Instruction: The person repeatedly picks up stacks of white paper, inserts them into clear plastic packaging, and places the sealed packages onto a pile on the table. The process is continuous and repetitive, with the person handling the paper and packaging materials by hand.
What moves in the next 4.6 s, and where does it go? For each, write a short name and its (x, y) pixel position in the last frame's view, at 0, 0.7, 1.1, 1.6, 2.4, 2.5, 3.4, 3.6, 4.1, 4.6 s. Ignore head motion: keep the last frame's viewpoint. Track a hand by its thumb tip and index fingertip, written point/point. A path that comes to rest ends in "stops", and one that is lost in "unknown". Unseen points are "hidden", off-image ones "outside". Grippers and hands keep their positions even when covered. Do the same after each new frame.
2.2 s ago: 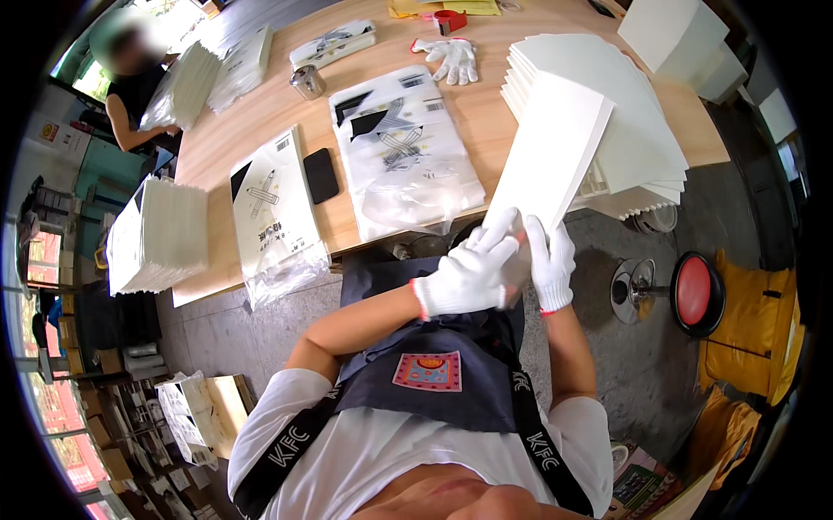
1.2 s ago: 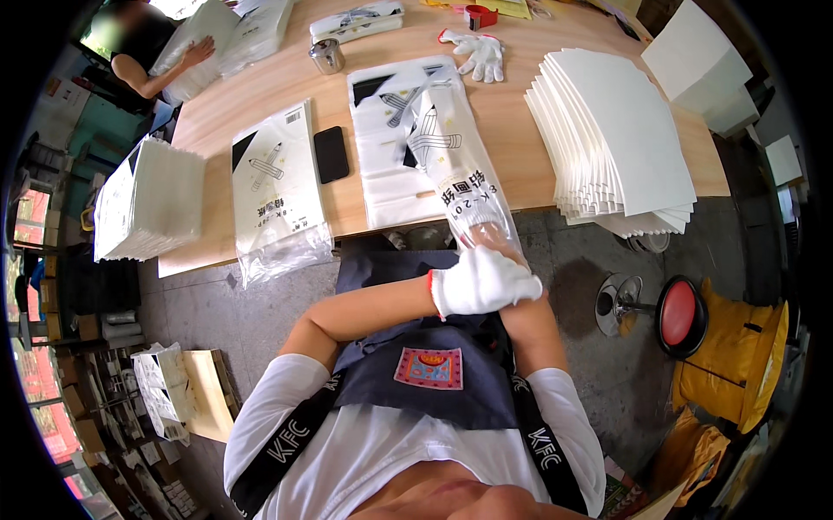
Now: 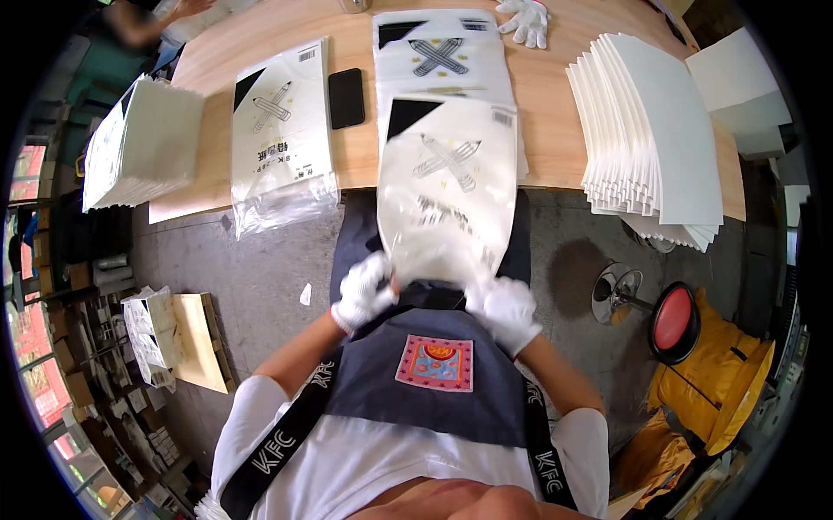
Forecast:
stack of white paper: (448, 182) (446, 123) (447, 121) (448, 123) (452, 136) (454, 151) (286, 111) (283, 116) stops
clear printed plastic bag: (448, 182) (443, 132) (444, 133) (447, 134) (451, 148) (453, 163) (286, 121) (284, 129) stops
clear printed plastic bag: (440, 65) (440, 65) (440, 65) (440, 65) (440, 65) (440, 65) (440, 65) (440, 65) (449, 87) (465, 83)
left hand: (396, 284)/(389, 279) (459, 219)/(464, 221) (417, 240)/(417, 225) (385, 218)/(384, 208) (378, 196)/(373, 195) (384, 191)/(381, 189) (269, 170)/(250, 155) (263, 176)/(245, 162) (459, 159)/(453, 146) (457, 114)/(460, 120)
right hand: (473, 288)/(480, 280) (483, 199)/(482, 206) (490, 196)/(483, 198) (492, 193)/(485, 195) (513, 210)/(506, 211) (512, 229)/(505, 230) (334, 154)/(339, 163) (334, 224)/(336, 229) (430, 233)/(426, 235) (477, 129)/(470, 139)

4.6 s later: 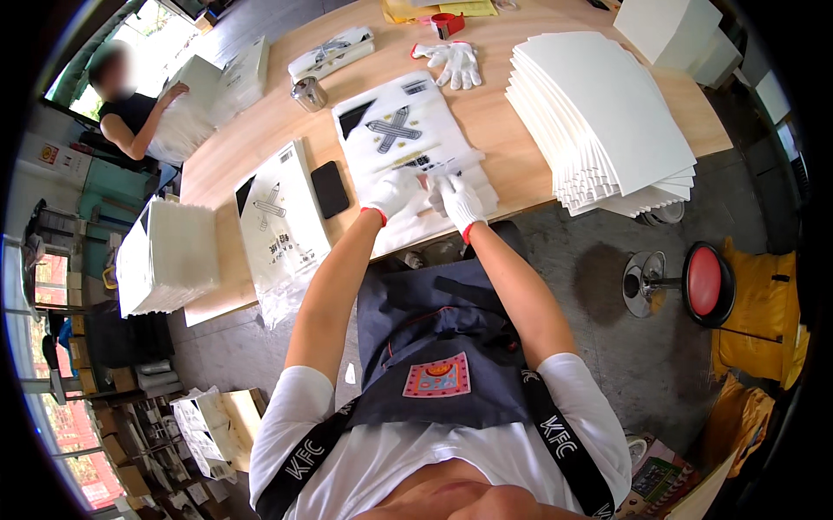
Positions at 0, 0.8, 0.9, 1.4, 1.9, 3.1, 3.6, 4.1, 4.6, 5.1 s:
stack of white paper: (614, 104) (614, 104) (614, 104) (603, 111) (556, 195) (459, 217) (428, 225) (422, 256) (413, 242) (410, 196)
clear printed plastic bag: (410, 149) (412, 163) (419, 168) (432, 179) (417, 184) (415, 181) (407, 198) (412, 245) (407, 246) (409, 208)
left hand: (416, 178)/(421, 181) (408, 174)/(406, 147) (403, 168)/(396, 135) (551, 161)/(568, 174) (534, 258)/(515, 190) (455, 284)/(466, 286) (442, 269)/(435, 271) (380, 329)/(370, 332) (396, 333)/(390, 329) (371, 284)/(374, 286)
right hand: (438, 183)/(438, 194) (433, 205)/(435, 193) (523, 215)/(525, 196) (613, 188)/(616, 179) (558, 236)/(568, 201) (483, 219)/(470, 216) (465, 272)/(461, 246) (492, 308)/(507, 310) (474, 326)/(485, 320) (503, 247)/(504, 249)

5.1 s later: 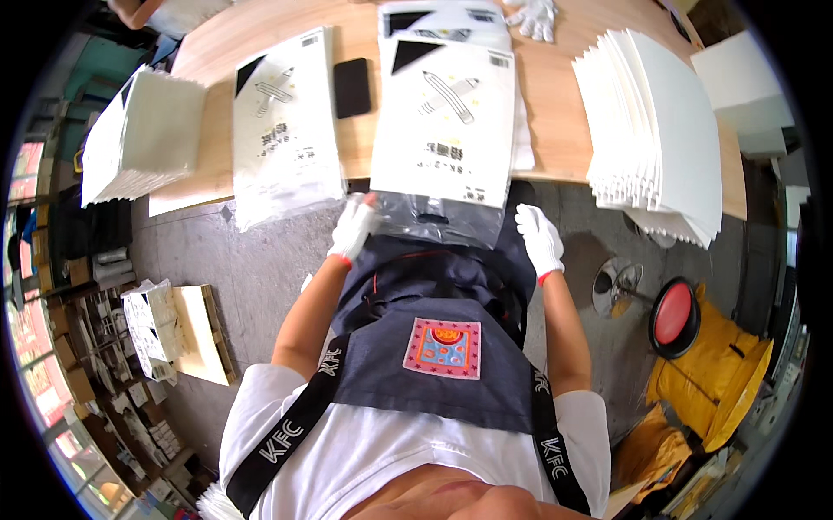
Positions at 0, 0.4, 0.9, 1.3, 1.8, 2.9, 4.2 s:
stack of white paper: (446, 121) (325, 90) (287, 100) stops
clear printed plastic bag: (445, 134) (323, 103) (288, 113) stops
stack of white paper: (674, 120) (674, 120) (674, 120) (674, 120) (674, 120) (678, 140) (526, 163)
clear printed plastic bag: (442, 23) (442, 23) (442, 23) (465, 70) (512, 81) (636, 146) (562, 105)
left hand: (371, 201)/(371, 204) (256, 173)/(263, 173) (240, 181)/(227, 174) (467, 149)/(461, 138) (460, 116)/(458, 119) (529, 111)/(546, 76) (459, 104)/(439, 54)
right hand: (524, 210)/(521, 211) (387, 159)/(380, 169) (328, 184)/(328, 183) (421, 223)/(416, 225) (477, 112)/(472, 120) (648, 203)/(666, 194) (560, 251)/(576, 230)

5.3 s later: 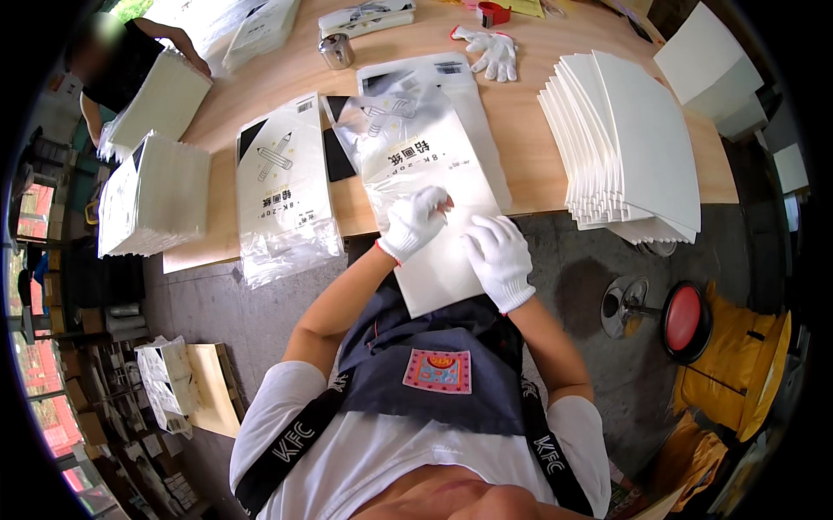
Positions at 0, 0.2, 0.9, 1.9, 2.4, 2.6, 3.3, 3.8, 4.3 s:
stack of white paper: (440, 208) (441, 223) (422, 246) (414, 174) (284, 170) stops
clear printed plastic bag: (416, 156) (427, 172) (421, 243) (413, 187) (286, 181) stops
clear printed plastic bag: (436, 75) (436, 75) (436, 75) (436, 75) (436, 75) (436, 75) (437, 131) (440, 103) (440, 130)
left hand: (442, 210)/(449, 204) (441, 240)/(451, 230) (374, 341)/(367, 344) (354, 225)/(348, 218) (259, 239)/(251, 233) (255, 236)/(242, 226) (437, 178)/(437, 179) (393, 104)/(397, 95) (429, 141)/(436, 135)
right hand: (461, 248)/(469, 214) (489, 205)/(500, 192) (494, 345)/(499, 344) (467, 239)/(459, 240) (331, 205)/(339, 209) (332, 248)/(332, 250) (438, 249)/(433, 250) (477, 192)/(486, 199) (459, 165)/(462, 165)

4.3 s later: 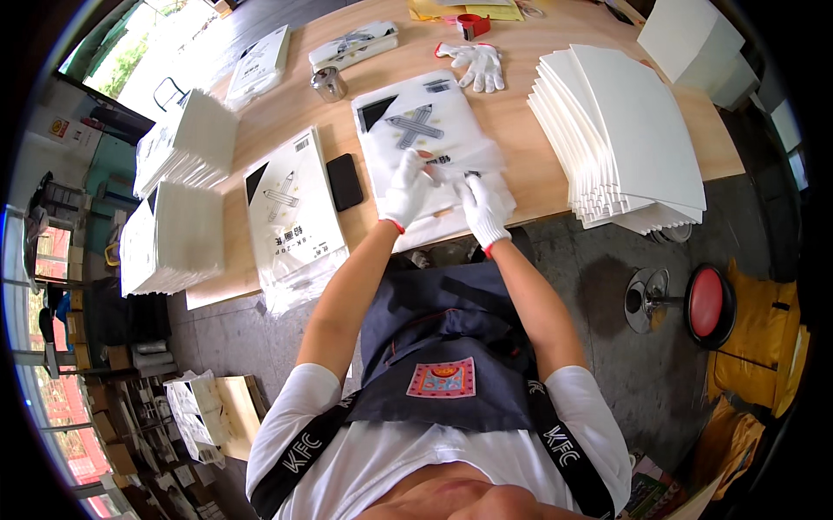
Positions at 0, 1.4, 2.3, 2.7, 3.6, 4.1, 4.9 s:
stack of white paper: (640, 127) (646, 136) (487, 217) (462, 210) (431, 255) (429, 257) (385, 193)
clear printed plastic bag: (427, 153) (464, 184) (420, 174) (418, 167) (425, 241) (429, 260) (385, 206)
left hand: (425, 164)/(431, 157) (557, 175)/(567, 176) (413, 149)/(426, 112) (472, 263)/(491, 255) (386, 309)/(380, 313) (411, 356)/(409, 347) (349, 263)/(351, 265)
right hand: (457, 183)/(461, 182) (628, 193)/(631, 182) (541, 273)/(554, 264) (480, 233)/(478, 217) (497, 307)/(512, 305) (493, 343)/(502, 342) (453, 257)/(446, 257)

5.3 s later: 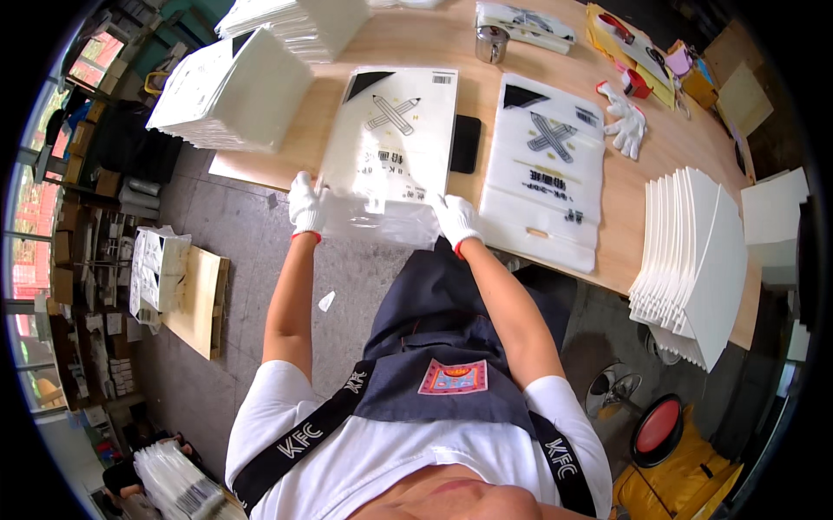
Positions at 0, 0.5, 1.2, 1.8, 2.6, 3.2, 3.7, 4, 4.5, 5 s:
stack of white paper: (713, 266) (713, 266) (713, 266) (713, 266) (713, 266) (690, 276) (631, 277) (598, 254) (542, 267) (534, 240)
clear printed plastic bag: (547, 166) (547, 166) (547, 166) (560, 173) (556, 200) (573, 232) (561, 217) (556, 215) (542, 195) (545, 205)
left hand: (322, 185)/(312, 179) (335, 181)/(325, 163) (538, 229)/(534, 226) (562, 160)/(567, 153) (590, 264)/(601, 262) (659, 277)/(655, 281) (599, 305)/(620, 276) (594, 225)/(607, 186) (512, 321)/(535, 296) (561, 278)/(572, 278)
right hand: (430, 195)/(440, 210) (411, 245)/(415, 258) (511, 313)/(504, 323) (553, 223)/(554, 233) (586, 286)/(591, 280) (656, 329)/(666, 321) (631, 322)/(639, 306) (605, 331)/(614, 324) (578, 294)/(565, 291) (533, 283)/(542, 266)

